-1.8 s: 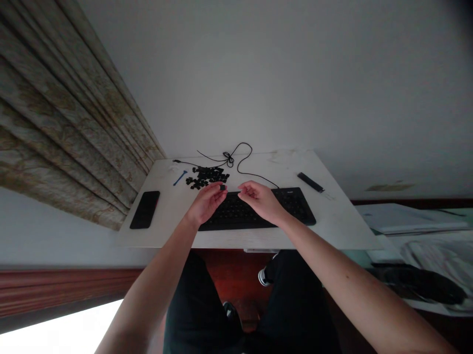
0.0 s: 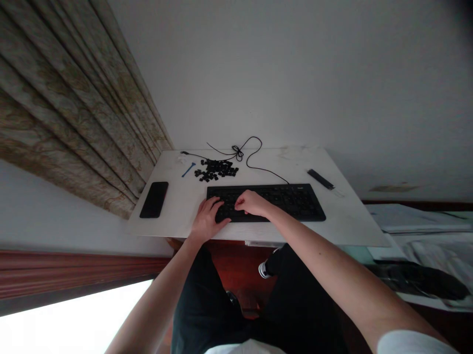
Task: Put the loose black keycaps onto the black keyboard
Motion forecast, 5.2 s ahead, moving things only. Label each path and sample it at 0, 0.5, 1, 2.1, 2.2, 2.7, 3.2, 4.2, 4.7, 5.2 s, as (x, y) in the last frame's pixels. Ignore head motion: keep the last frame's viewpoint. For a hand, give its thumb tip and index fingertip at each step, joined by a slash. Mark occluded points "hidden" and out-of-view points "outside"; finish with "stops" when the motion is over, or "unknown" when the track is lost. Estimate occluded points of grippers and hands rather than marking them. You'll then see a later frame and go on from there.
black keycap: hidden hidden hidden hidden hidden hidden (206, 184) (205, 178) (235, 185) (267, 193)
left hand: (228, 220)/(225, 203) (230, 221)/(228, 206) (231, 220)/(229, 204) (210, 182)/(211, 181) (211, 179)/(212, 181) (255, 184)/(247, 188) (205, 185)/(207, 184) (203, 177)/(204, 177) (231, 185)/(233, 185) (266, 193)/(266, 193)
right hand: (236, 209)/(235, 211) (236, 211)/(238, 207) (238, 192)/(241, 194) (259, 184)/(263, 187) (258, 185)/(262, 188) (256, 184)/(261, 188) (255, 184)/(260, 187) (259, 184)/(262, 187) (248, 187)/(242, 184) (267, 193)/(265, 194)

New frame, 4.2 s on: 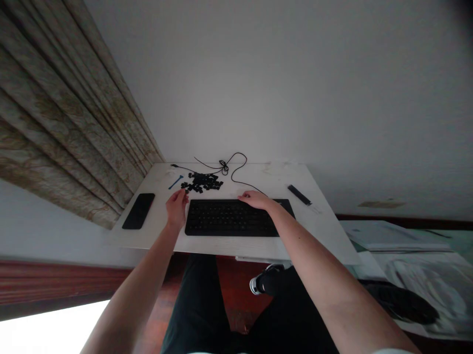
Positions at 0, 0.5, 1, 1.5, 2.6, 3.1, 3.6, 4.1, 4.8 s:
black keycap: (186, 192) (209, 200) (238, 208) (258, 219) (258, 229) (264, 228) (271, 224) stops
left hand: (184, 191)/(186, 191) (205, 200)/(208, 200) (236, 208)/(237, 208) (256, 222)/(255, 217) (259, 234)/(259, 226) (264, 233)/(267, 228) (254, 232)/(255, 226) stops
right hand: (238, 198)/(242, 201) (218, 203)/(215, 199) (237, 209)/(237, 209) (260, 225)/(255, 218) (266, 230)/(262, 231) (263, 231)/(260, 230) (272, 227)/(270, 228) (272, 229)/(270, 231) (271, 229)/(275, 227)

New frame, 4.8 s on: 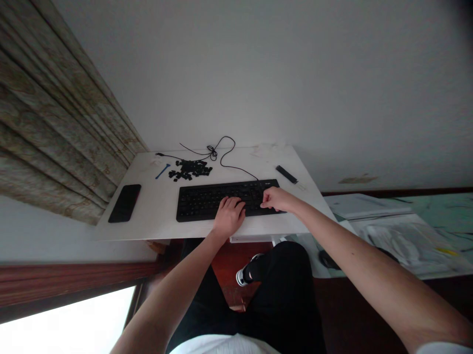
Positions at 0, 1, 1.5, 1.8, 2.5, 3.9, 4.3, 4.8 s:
black keycap: hidden hidden hidden (189, 175) (196, 174) (238, 206) (222, 202) (201, 205)
left hand: (243, 211)/(246, 205) (242, 212)/(246, 207) (185, 179)/(188, 174) (190, 180)/(191, 176) (193, 173)/(198, 172) (187, 210)/(189, 204) (181, 214)/(186, 203) (185, 214)/(188, 206)
right hand: (260, 208)/(264, 206) (275, 180)/(278, 187) (281, 184)/(281, 190) (280, 183)/(281, 190) (280, 181)/(281, 186) (238, 205)/(237, 208) (221, 203)/(221, 206) (201, 206)/(200, 209)

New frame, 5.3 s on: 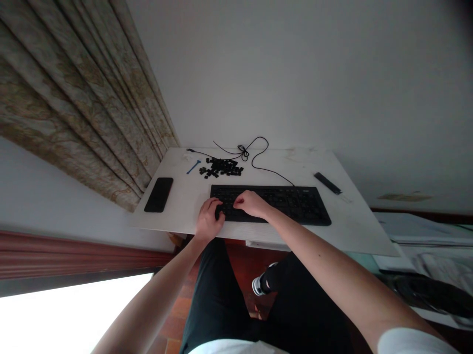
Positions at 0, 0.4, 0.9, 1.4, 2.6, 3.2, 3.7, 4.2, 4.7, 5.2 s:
black keycap: hidden hidden hidden hidden (209, 174) (227, 190) (252, 200) (279, 224) (304, 213) (298, 211)
left hand: (219, 213)/(223, 205) (220, 214)/(223, 205) (223, 214)/(226, 206) (230, 217)/(232, 206) (208, 174)/(208, 173) (225, 191)/(226, 188) (250, 201)/(251, 201) (279, 223)/(281, 230) (285, 230)/(284, 214) (280, 225)/(276, 207)
right hand: (235, 207)/(233, 209) (234, 209)/(236, 203) (234, 210)/(239, 210) (252, 183)/(257, 185) (261, 180)/(265, 187) (267, 181)/(267, 183) (254, 206)/(247, 200) (279, 228)/(281, 231) (300, 215)/(303, 215) (296, 215)/(296, 216)

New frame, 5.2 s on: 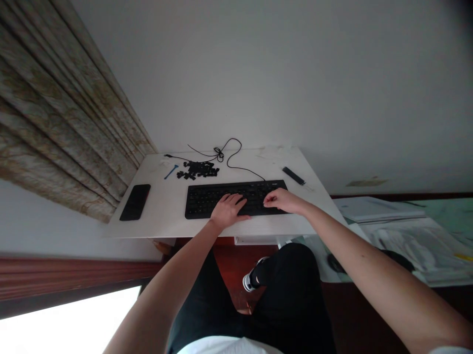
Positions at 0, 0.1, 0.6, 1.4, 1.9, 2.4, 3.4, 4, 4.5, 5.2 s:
left hand: (250, 218)/(247, 202) (250, 216)/(247, 200) (249, 211)/(245, 195) (249, 210)/(247, 196) (249, 210)/(246, 195) (231, 195)/(231, 187) (190, 179)/(193, 180) (186, 179)/(190, 180) (186, 182)/(191, 182) (193, 172)/(192, 170)
right hand: (263, 207)/(264, 208) (263, 206)/(264, 208) (261, 201)/(262, 203) (262, 202)/(269, 199) (277, 181)/(285, 187) (287, 185)/(288, 194) (285, 185)/(285, 189) stops

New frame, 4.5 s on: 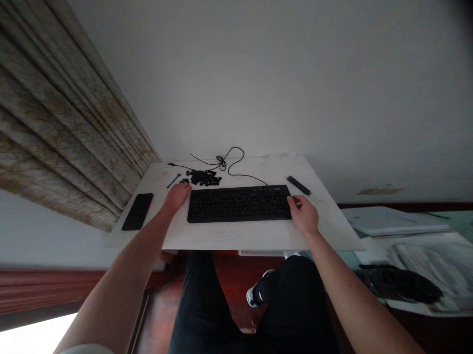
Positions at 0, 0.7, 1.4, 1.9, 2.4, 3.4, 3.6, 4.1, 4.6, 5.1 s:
black keycap: (188, 185) (196, 182) (241, 212) (248, 208) (225, 207) (225, 208) (224, 207) hidden hidden hidden
left hand: (188, 192)/(192, 191) (194, 182)/(194, 180) (241, 216)/(239, 211) (212, 211)/(216, 208) (218, 220)/(221, 212) (219, 219)/(221, 211) (218, 219)/(221, 211) (206, 208)/(204, 200) (212, 188)/(216, 184) (216, 185)/(220, 184)
right hand: (289, 197)/(290, 200) (289, 197)/(290, 200) (243, 219)/(240, 214) (248, 211)/(245, 211) (226, 209)/(224, 210) (226, 211)/(226, 208) (223, 209)/(225, 206) (283, 196)/(285, 195) (285, 197)/(288, 200) (285, 196)/(285, 200)

